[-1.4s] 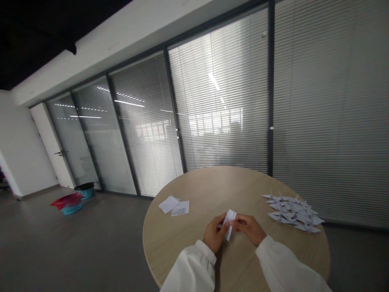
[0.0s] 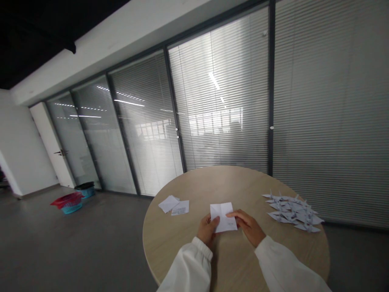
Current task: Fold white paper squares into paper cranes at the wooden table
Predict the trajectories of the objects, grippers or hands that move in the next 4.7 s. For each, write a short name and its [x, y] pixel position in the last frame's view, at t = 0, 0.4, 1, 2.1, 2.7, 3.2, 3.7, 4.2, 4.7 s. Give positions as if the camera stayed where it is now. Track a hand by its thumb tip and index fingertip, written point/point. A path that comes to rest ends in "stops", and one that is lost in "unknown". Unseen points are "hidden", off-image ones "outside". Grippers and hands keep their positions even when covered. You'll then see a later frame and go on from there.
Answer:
white origami paper square: [223, 217] [224, 217] [227, 214] [225, 216] [230, 211] [229, 212] [229, 217] [227, 218] [226, 221]
left hand: [221, 217]/[223, 214] [221, 216]/[222, 212] [226, 224]/[216, 204] [229, 222]/[212, 203] [221, 214]/[208, 203] [218, 213]/[213, 206] [220, 214]/[223, 216] [226, 221]/[224, 222] unknown
right hand: [236, 219]/[228, 214] [232, 224]/[229, 218] [235, 215]/[235, 216] [232, 220]/[234, 207] [236, 215]/[238, 206] [236, 215]/[236, 210] [235, 216]/[234, 210] [237, 213]/[231, 207] [232, 224]/[230, 215]

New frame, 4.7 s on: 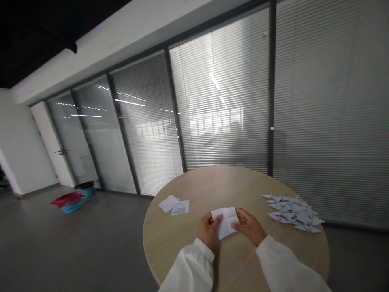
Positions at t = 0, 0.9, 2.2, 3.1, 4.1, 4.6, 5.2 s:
white origami paper square: [226, 221] [227, 225] [221, 230] [220, 231] [224, 232] stops
right hand: [232, 225]/[229, 215] [234, 217]/[232, 209] [230, 230]/[222, 229] [230, 232]/[222, 232] [226, 223]/[224, 227] stops

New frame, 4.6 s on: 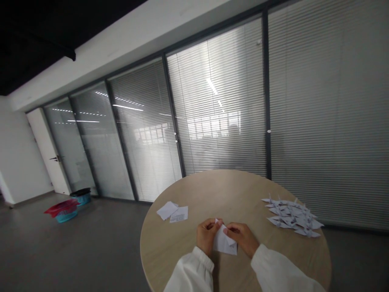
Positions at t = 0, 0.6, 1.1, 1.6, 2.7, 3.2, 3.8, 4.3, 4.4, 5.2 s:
white origami paper square: [224, 240] [224, 241] [222, 240] [221, 237] [222, 241] [223, 241] [224, 244] [221, 238] [221, 238] [225, 229]
left hand: [222, 222]/[222, 223] [219, 218]/[221, 225] [217, 215]/[220, 224] [219, 213]/[220, 220] [217, 216]/[219, 222] [224, 229]/[221, 226] [223, 224]/[220, 229] [214, 215]/[217, 224] stops
right hand: [224, 230]/[224, 235] [223, 231]/[223, 236] [223, 230]/[226, 239] [222, 227]/[229, 238] [224, 234]/[226, 242] [224, 233]/[226, 241] [224, 230]/[233, 243] [225, 229]/[228, 238] [225, 229]/[229, 238] [232, 217]/[235, 226]

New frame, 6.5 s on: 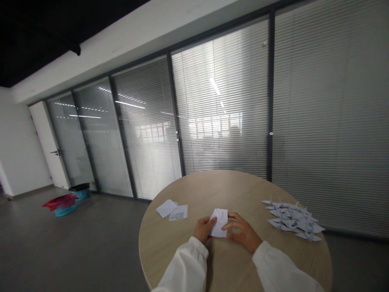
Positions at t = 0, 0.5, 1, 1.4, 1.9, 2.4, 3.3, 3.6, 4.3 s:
white origami paper square: [219, 223] [223, 225] [224, 228] [223, 228] [227, 231] [228, 220] [226, 223] stops
left hand: [217, 218]/[219, 223] [224, 225]/[226, 225] [226, 227]/[228, 230] [227, 227]/[228, 232] [229, 230]/[231, 235] [226, 228]/[221, 227] [214, 214]/[214, 218] [213, 213]/[212, 219] [221, 219]/[219, 224]
right hand: [226, 235]/[224, 231] [228, 225]/[230, 228] [228, 228]/[232, 221] [229, 229]/[231, 219] [229, 227]/[229, 212] [232, 219]/[234, 208] [229, 225]/[230, 216] stops

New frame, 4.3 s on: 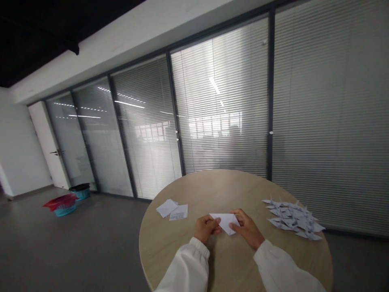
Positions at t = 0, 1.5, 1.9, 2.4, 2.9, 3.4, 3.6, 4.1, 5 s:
left hand: [222, 219]/[220, 223] [215, 213]/[215, 223] [223, 219]/[221, 226] [225, 222]/[222, 226] [224, 221]/[219, 229] [227, 225]/[225, 230] [227, 225]/[224, 231] [228, 226]/[224, 232] [225, 222]/[224, 232]
right hand: [229, 224]/[231, 216] [228, 231]/[228, 225] [229, 229]/[229, 223] [228, 232]/[228, 225] [229, 225]/[230, 228] [229, 224]/[231, 230] [228, 228]/[228, 230] [228, 227]/[227, 228] [230, 222]/[228, 223]

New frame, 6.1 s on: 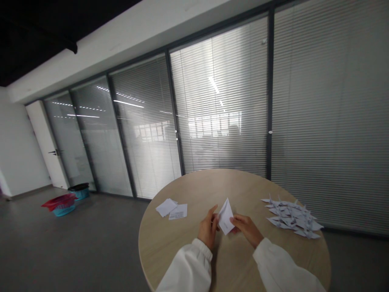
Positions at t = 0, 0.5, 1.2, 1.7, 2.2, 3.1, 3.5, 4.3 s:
white origami paper square: [226, 218] [225, 228] [224, 227] [224, 226] [221, 227] [220, 231] [220, 230] [224, 235]
left hand: [219, 218]/[218, 207] [222, 221]/[224, 219] [222, 219]/[223, 219] [217, 215]/[220, 220] [212, 212]/[217, 217] [217, 214]/[216, 220] [219, 217]/[213, 221] unknown
right hand: [230, 218]/[228, 225] [228, 221]/[229, 223] [230, 222]/[228, 219] [232, 219]/[227, 211] [229, 223]/[223, 223] [229, 227]/[223, 230] [230, 223]/[225, 219] [226, 227]/[228, 232]

